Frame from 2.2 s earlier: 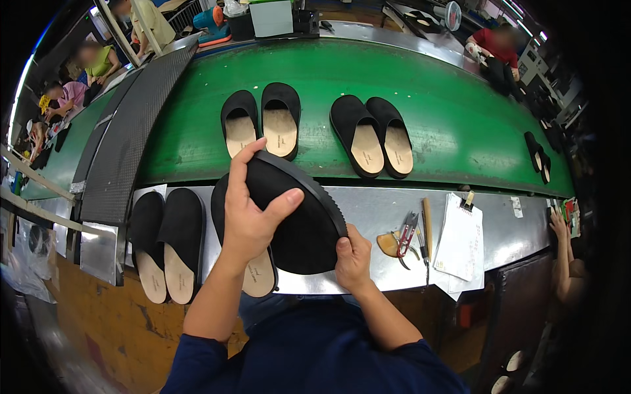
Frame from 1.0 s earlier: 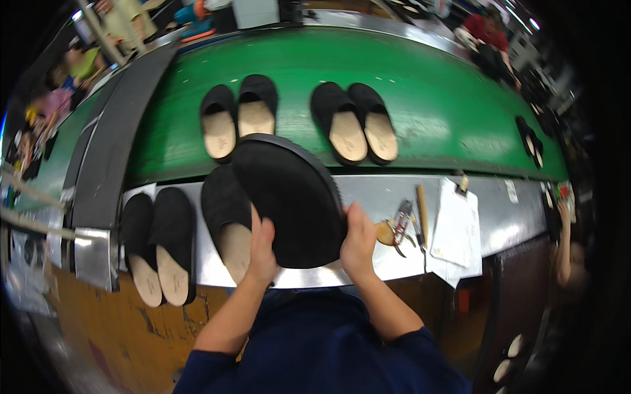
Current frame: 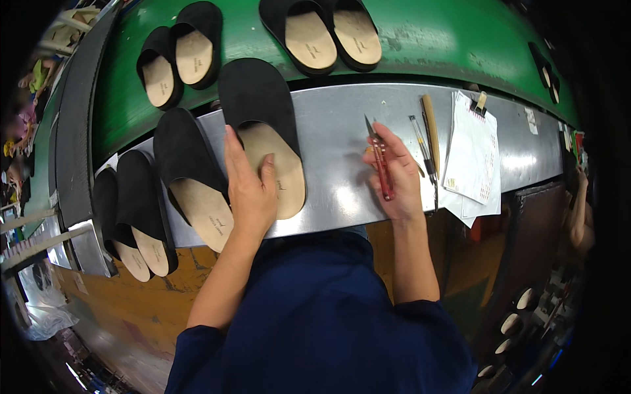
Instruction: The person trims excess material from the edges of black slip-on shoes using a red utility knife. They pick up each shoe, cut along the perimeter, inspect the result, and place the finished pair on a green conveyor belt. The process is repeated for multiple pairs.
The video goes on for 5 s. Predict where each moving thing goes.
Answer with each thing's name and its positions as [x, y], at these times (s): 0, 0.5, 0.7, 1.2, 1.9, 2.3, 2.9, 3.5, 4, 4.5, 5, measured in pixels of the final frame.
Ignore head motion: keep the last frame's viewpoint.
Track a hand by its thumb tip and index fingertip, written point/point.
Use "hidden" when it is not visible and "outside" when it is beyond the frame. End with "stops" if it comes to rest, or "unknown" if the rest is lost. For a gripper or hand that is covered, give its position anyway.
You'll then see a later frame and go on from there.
black slip-on shoe (right foot): [264, 138] [260, 137] [258, 138] [257, 137] [257, 136] [258, 138] [264, 141] [234, 135] [196, 133] [198, 136] [194, 140]
red-handled thread snips: [380, 161] [350, 208] [332, 205] [333, 209] [335, 205] [328, 204] [367, 204] [353, 162] [291, 212] [264, 229] [342, 185]
left hand: [268, 158]/[229, 127] [263, 160]/[226, 134] [261, 160]/[222, 135] [263, 159]/[220, 135] [260, 158]/[217, 134] [255, 157]/[215, 135] [227, 147]/[236, 131] [215, 154]/[227, 119] [178, 157]/[172, 110] [184, 166]/[170, 134] [176, 163]/[173, 112]
right hand: [381, 163]/[374, 128] [312, 202]/[330, 175] [318, 199]/[313, 175] [324, 208]/[313, 189] [320, 202]/[312, 184] [316, 198]/[308, 180] [362, 190]/[356, 170] [351, 173]/[358, 150] [299, 208]/[299, 163] [273, 224]/[281, 203] [318, 197]/[338, 153]

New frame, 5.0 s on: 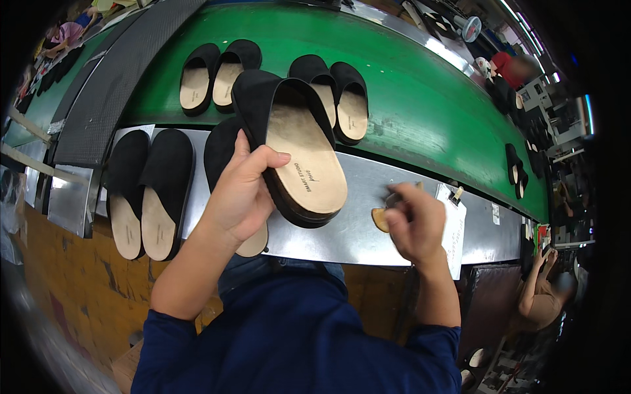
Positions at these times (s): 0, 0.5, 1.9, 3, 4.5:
black slip-on shoe (right foot): [291, 148] [312, 155] [325, 162] [326, 169] [328, 168]
red-handled thread snips: [396, 201] [353, 221] hidden [371, 226] [363, 230]
left hand: [284, 155]/[272, 120] [298, 157]/[300, 124] [313, 165]/[317, 138] stops
right hand: [368, 213]/[389, 189] [340, 231]/[360, 209] unknown

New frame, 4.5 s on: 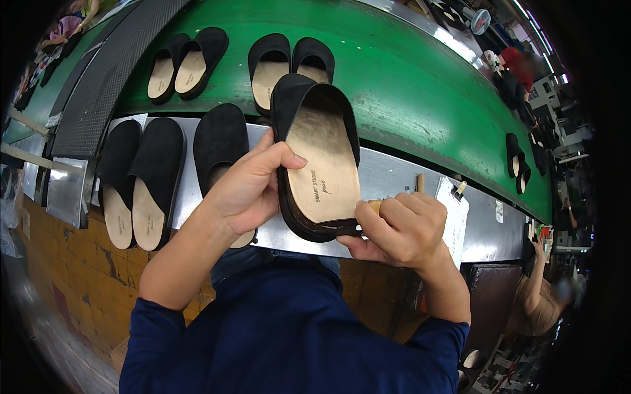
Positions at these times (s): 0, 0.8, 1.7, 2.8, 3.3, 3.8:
black slip-on shoe (right foot): [317, 158] [320, 159] [319, 160] [309, 180] [286, 175] [174, 64]
black slip-on shoe (left foot): [221, 165] [221, 165] [221, 165] [221, 165] [212, 160] [124, 44]
red-handled thread snips: [350, 228] [355, 227] [354, 227] [385, 197] [381, 194] [381, 194]
left hand: [301, 155]/[309, 129] [305, 159]/[312, 130] [305, 162]/[310, 132] [303, 202]/[287, 163] [272, 206]/[251, 190] [129, 59]/[128, 59]
right hand: [340, 232]/[363, 211] [344, 232]/[368, 213] [341, 231]/[366, 215] [379, 199]/[393, 202] [302, 214]/[309, 190] [321, 205]/[319, 196]

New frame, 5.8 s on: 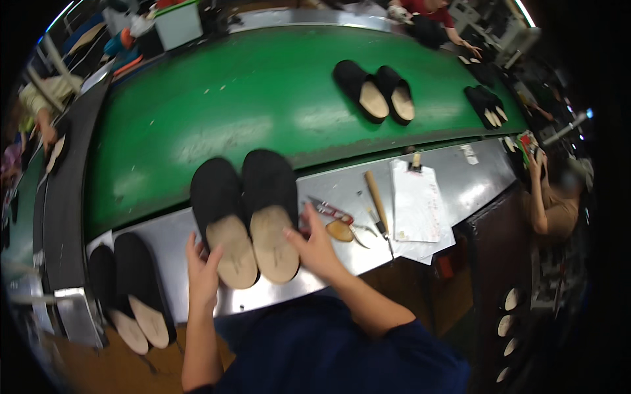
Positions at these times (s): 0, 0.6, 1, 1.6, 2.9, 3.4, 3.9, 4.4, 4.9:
black slip-on shoe (left foot): [224, 222] [216, 207] [208, 210] [216, 228] [216, 232] [222, 249] [214, 234] [225, 230] [222, 227]
black slip-on shoe (right foot): [271, 215] [271, 197] [270, 198] [265, 217] [275, 211] [292, 224] [290, 210] [293, 205] [285, 202]
left hand: [216, 244]/[194, 228] [204, 243]/[207, 210] [167, 248]/[192, 214] [177, 233]/[198, 216] [176, 258]/[196, 238] [184, 250]/[211, 235] [172, 280]/[190, 242] [171, 275]/[190, 235] [211, 233]/[144, 200]
right hand: [288, 232]/[308, 206] [296, 196]/[276, 196] [313, 199]/[293, 174] [298, 193]/[285, 176] [320, 210]/[294, 204] [283, 243]/[283, 216] [341, 223]/[311, 197] [353, 213]/[323, 191] [348, 215]/[322, 189]

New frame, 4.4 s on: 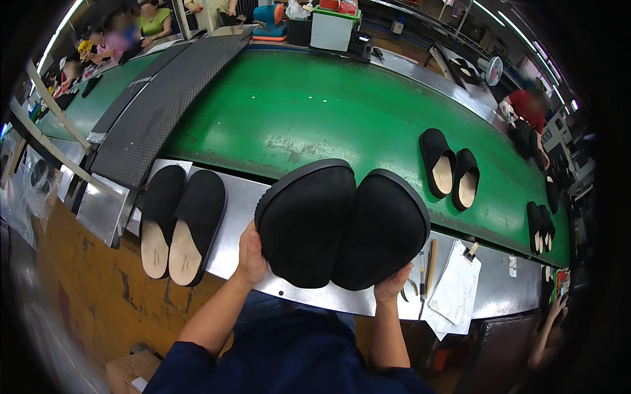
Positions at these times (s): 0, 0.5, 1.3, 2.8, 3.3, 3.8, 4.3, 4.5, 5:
black slip-on shoe (left foot): [304, 225] [313, 219] [301, 226] [299, 214] [304, 224] [306, 213] [286, 191] [286, 196] [289, 217]
black slip-on shoe (right foot): [383, 231] [382, 225] [363, 255] [367, 245] [375, 239] [383, 234] [394, 210] [386, 210] [356, 236]
left hand: [249, 232]/[278, 211] [329, 215]/[291, 158] [279, 224]/[238, 211] [278, 233]/[293, 224] [300, 258]/[323, 254] [281, 247]/[284, 225] [264, 238]/[238, 200] [264, 241]/[247, 201] [257, 210]/[281, 204]
right hand: [412, 264]/[395, 236] [409, 263]/[397, 234] [411, 250]/[417, 245] [372, 259]/[362, 257] [342, 276]/[329, 259] [358, 266]/[360, 250] [367, 262]/[413, 229] [370, 260]/[408, 226] [370, 235]/[370, 218]

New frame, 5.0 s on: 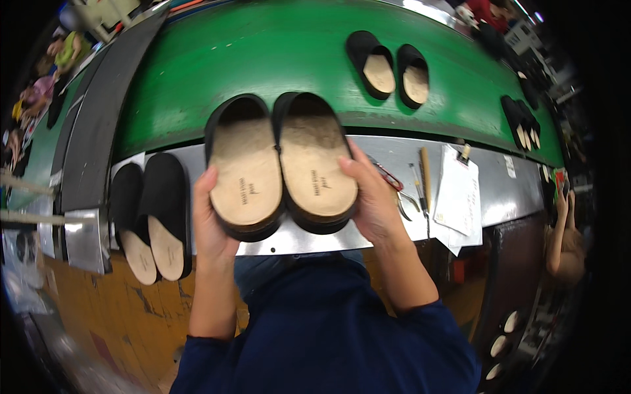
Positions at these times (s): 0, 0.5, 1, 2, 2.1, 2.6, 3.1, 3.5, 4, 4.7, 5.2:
black slip-on shoe (left foot): [245, 165] [176, 202] hidden hidden hidden hidden hidden hidden hidden hidden hidden
black slip-on shoe (right foot): [315, 161] [249, 175] [93, 52] hidden hidden hidden [75, 99] stops
black slip-on shoe (left foot): [132, 224] [132, 224] hidden hidden hidden [264, 155] [263, 177] [277, 171] [275, 175] [257, 151] [252, 150]
black slip-on shoe (right foot): [166, 217] hidden hidden hidden hidden [324, 176] [323, 172] [323, 172] [323, 172] [328, 145] [326, 142]
left hand: [206, 171]/[232, 155] [170, 160]/[201, 136] [127, 85]/[142, 74] [240, 202]/[228, 200] [261, 202]/[249, 197] [273, 191]/[269, 173] [241, 187]/[219, 169] [266, 176]/[248, 158] [268, 194]/[246, 175] [240, 172]/[245, 147] [218, 154]/[229, 130]
right hand: [341, 157]/[338, 139] [282, 218]/[291, 158] [305, 203]/[306, 191] unknown

